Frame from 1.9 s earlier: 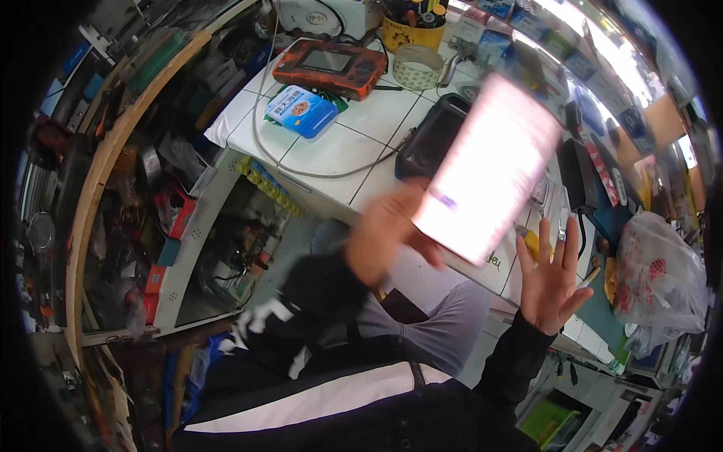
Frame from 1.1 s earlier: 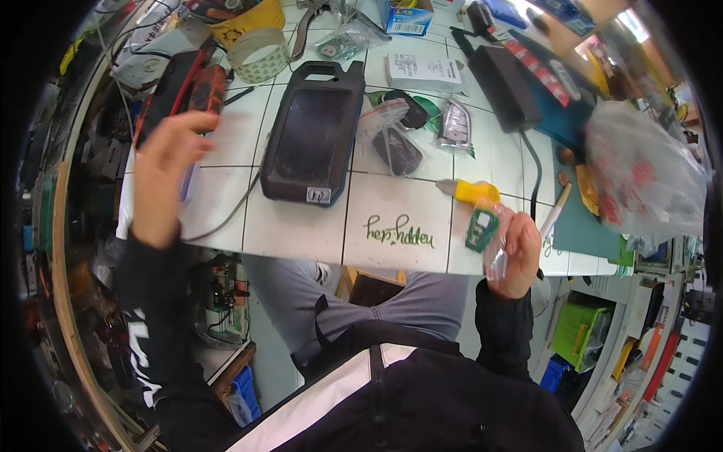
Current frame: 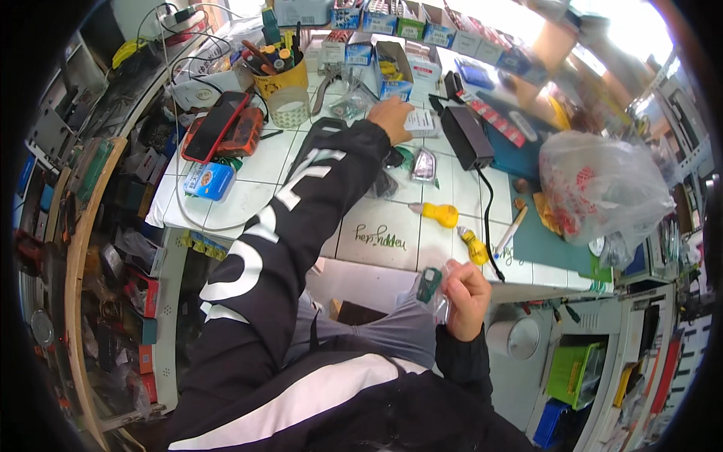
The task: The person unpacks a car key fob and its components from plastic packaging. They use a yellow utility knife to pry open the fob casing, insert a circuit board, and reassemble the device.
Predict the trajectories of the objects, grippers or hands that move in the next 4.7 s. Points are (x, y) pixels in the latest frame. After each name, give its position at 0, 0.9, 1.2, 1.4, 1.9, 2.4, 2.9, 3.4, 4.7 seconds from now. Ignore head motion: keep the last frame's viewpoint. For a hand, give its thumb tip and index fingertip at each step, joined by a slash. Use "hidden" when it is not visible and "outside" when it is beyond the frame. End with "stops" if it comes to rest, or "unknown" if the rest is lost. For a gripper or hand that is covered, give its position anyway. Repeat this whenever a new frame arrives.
green circuit board: (428, 285) (429, 240) (434, 245) (432, 242) (431, 244) (435, 243) (437, 242) (432, 235) (422, 249)
small clear zip bag: (436, 294) (432, 248) (437, 254) (436, 250) (437, 251) (441, 251) (443, 249) (440, 243) (428, 259)
white printed packet: (418, 121) outside outside outside outside outside outside hidden hidden
left hand: (405, 132)/(405, 104) outside outside outside outside outside outside (332, 3)/outside (411, 256)/(413, 231)
right hand: (447, 279)/(449, 286) (450, 233)/(449, 242) (453, 242)/(451, 250) (452, 237)/(451, 246) (457, 239)/(453, 248) (455, 236)/(455, 245) (457, 236)/(455, 244) (459, 231)/(455, 242) (446, 252)/(448, 241)

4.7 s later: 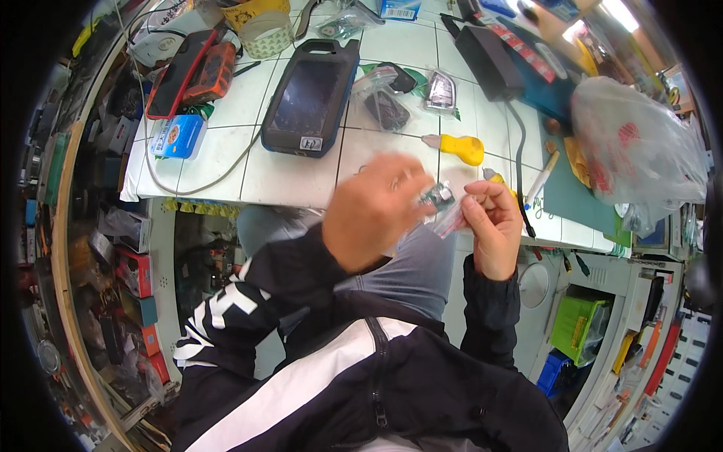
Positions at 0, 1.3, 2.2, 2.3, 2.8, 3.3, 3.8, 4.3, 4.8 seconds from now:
green circuit board: (436, 197) (418, 182) (411, 155) (424, 163) (452, 106) (475, 135) (567, 165) (545, 163) (525, 161)
small clear zip bag: (444, 210) (416, 190) (423, 167) (437, 174) (459, 130) (490, 152) (565, 174) (559, 147) (534, 120)
left hand: (423, 206)/(425, 176) (413, 211)/(409, 212) (427, 205)/(435, 196) (438, 215)/(444, 202) (438, 115)/(438, 120) (450, 131)/(454, 118) (550, 147)/(569, 154) (562, 127)/(580, 139) (525, 74)/(550, 84)
right hand: (466, 201)/(468, 187) (430, 213)/(436, 212) (433, 190)/(438, 148) (439, 187)/(438, 148) (489, 133)/(466, 100) (508, 139)/(491, 107) (587, 193)/(593, 156) (558, 163)/(551, 137) (540, 164)/(526, 134)

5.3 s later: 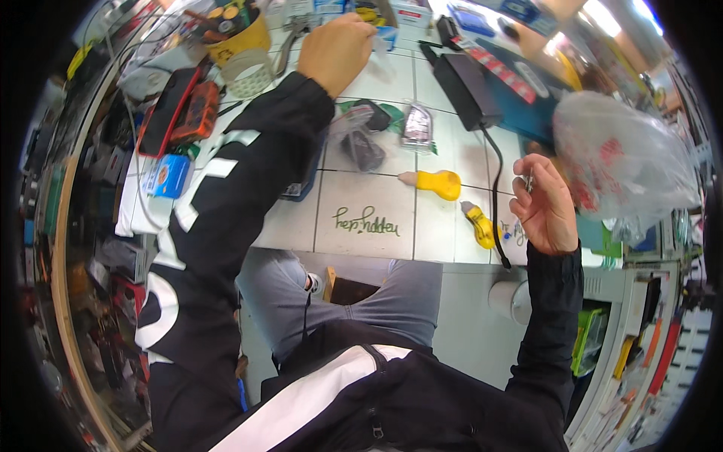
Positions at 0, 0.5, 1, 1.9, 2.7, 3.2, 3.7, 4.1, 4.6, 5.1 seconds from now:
smartphone in red case: (167, 111) (167, 111) (167, 111) (167, 111) (169, 101) (185, 82) (188, 77) (168, 111) stops
green circuit board: (528, 183) hidden hidden hidden (473, 131) (476, 224) (493, 231) hidden hidden hidden
small clear zip bag: (381, 59) (377, 81) stops
red battery strip: (503, 73) (491, 63) (492, 69) outside hidden hidden hidden hidden hidden hidden
black power adapter with cord: (467, 90) (467, 90) (467, 90) (467, 90) (467, 90) (467, 90) (467, 90) (467, 90) (470, 82) (515, 79)
black and blue diagnostic tablet: (303, 175) (303, 175) (303, 175) (303, 175) (303, 175) (303, 175) (303, 175) (295, 126) (270, 116) (276, 117)
left hand: (367, 41)/(370, 36) (305, 160)/(318, 127) (258, 200)/(262, 181) (272, 214)/(275, 195) (174, 104)/(151, 90) (185, 93)/(163, 72) (183, 91)/(162, 68) (329, 167)/(311, 106) (273, 152)/(260, 103) (279, 154)/(266, 108)
right hand: (541, 169)/(528, 162) (518, 88)/(529, 82) (518, 97)/(531, 97) outside (471, 126)/(458, 85) (491, 190)/(460, 179) (492, 207)/(489, 188) (499, 120)/(513, 97) (477, 93)/(481, 102) (519, 81)/(526, 93)

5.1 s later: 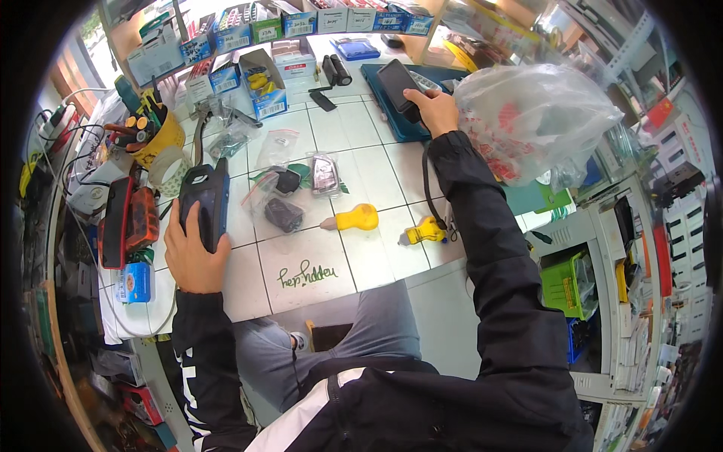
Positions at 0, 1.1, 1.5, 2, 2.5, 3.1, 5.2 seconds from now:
black power adapter with cord: (401, 90) (418, 84) stops
black and blue diagnostic tablet: (204, 208) (199, 213) (194, 226) stops
larger clear zip bag: (277, 205) (277, 205) (277, 205) (264, 213) (266, 216) (284, 179) (286, 226)
black key fob shell: (284, 215) (284, 215) (284, 215) (267, 222) (256, 221) hidden (286, 228)
left hand: (217, 239)/(194, 203) (214, 239)/(189, 207) (270, 230)/(255, 195) (263, 233)/(253, 208) (251, 240)/(234, 212) (245, 158)/(242, 149) (310, 251)/(287, 247)
right hand: (405, 91)/(417, 98) (444, 142)/(436, 135) (368, 180)/(368, 174) (347, 189)/(341, 176) (294, 196)/(288, 184) (312, 190)/(309, 173) (299, 232)/(302, 237)

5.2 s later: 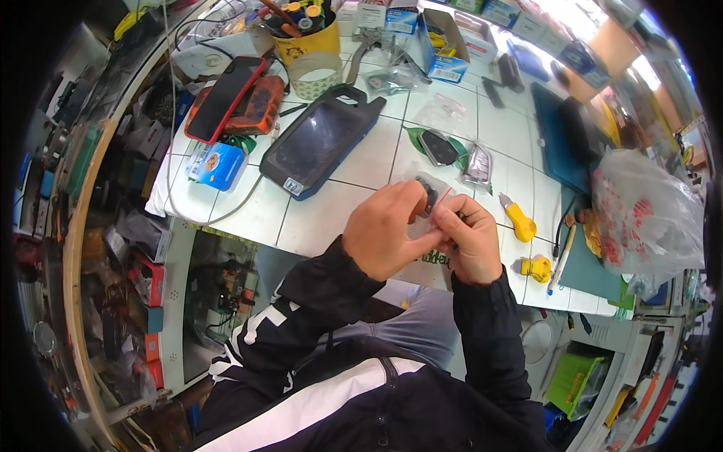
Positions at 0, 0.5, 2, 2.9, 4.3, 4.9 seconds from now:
green circuit board: hidden hidden hidden hidden (519, 241) (519, 198)
larger clear zip bag: (427, 194) (424, 196) (454, 204) (452, 217) (395, 174) (393, 161)
black key fob shell: (426, 197) (423, 192) (442, 198) (439, 218) (510, 187) (437, 218)
left hand: (436, 230)/(417, 215) (409, 206)/(406, 213) (434, 225)/(442, 173) (412, 206)/(413, 174) (349, 145)/(350, 129) (435, 233)/(443, 195)
right hand: (438, 207)/(436, 213) (421, 207)/(426, 212) (482, 209)/(496, 208) (464, 222)/(474, 211) (528, 202)/(525, 196) (519, 184)/(524, 177)

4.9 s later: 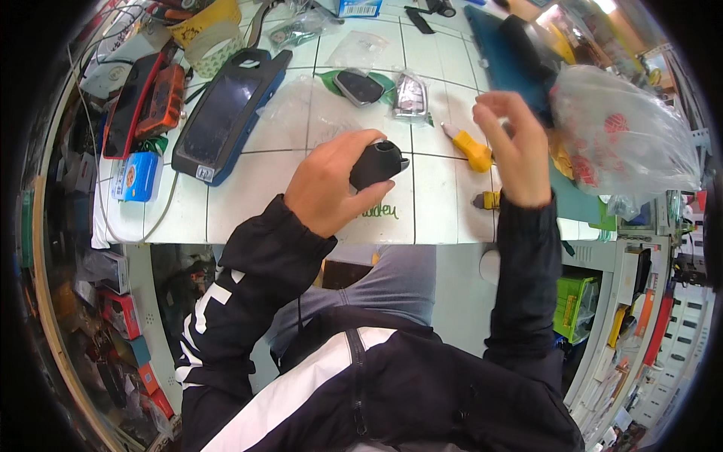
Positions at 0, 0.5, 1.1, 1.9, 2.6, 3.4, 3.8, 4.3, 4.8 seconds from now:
green circuit board: (473, 127) (467, 96) stops
black key fob shell: (377, 164) (371, 157) (379, 170) (396, 196) (395, 195) (335, 137) (314, 151) (305, 152) (305, 152)
yellow-handled prying knife: (470, 149) (467, 141) (467, 193) (465, 197) (460, 208) (464, 180) (435, 74) (432, 94) (469, 189)
black and silver key fob: (359, 87) (359, 87) (359, 87) (359, 87) (359, 87) (359, 87) (359, 87) (387, 90) (393, 174)
left hand: (379, 182)/(378, 137) (381, 176)/(376, 132) (389, 180)/(378, 153) (390, 201)/(396, 174) (405, 212)/(398, 175) (367, 143)/(372, 132) (317, 148)/(313, 113) (348, 154)/(332, 99) (431, 192)/(412, 160)
right hand: (469, 112)/(474, 103) (473, 143)/(476, 119) (453, 194)/(461, 165) (442, 207)/(451, 189) (441, 209)/(441, 192) (446, 153)/(445, 156) (411, 107)/(422, 86) (396, 126)/(400, 73) (442, 204)/(464, 155)

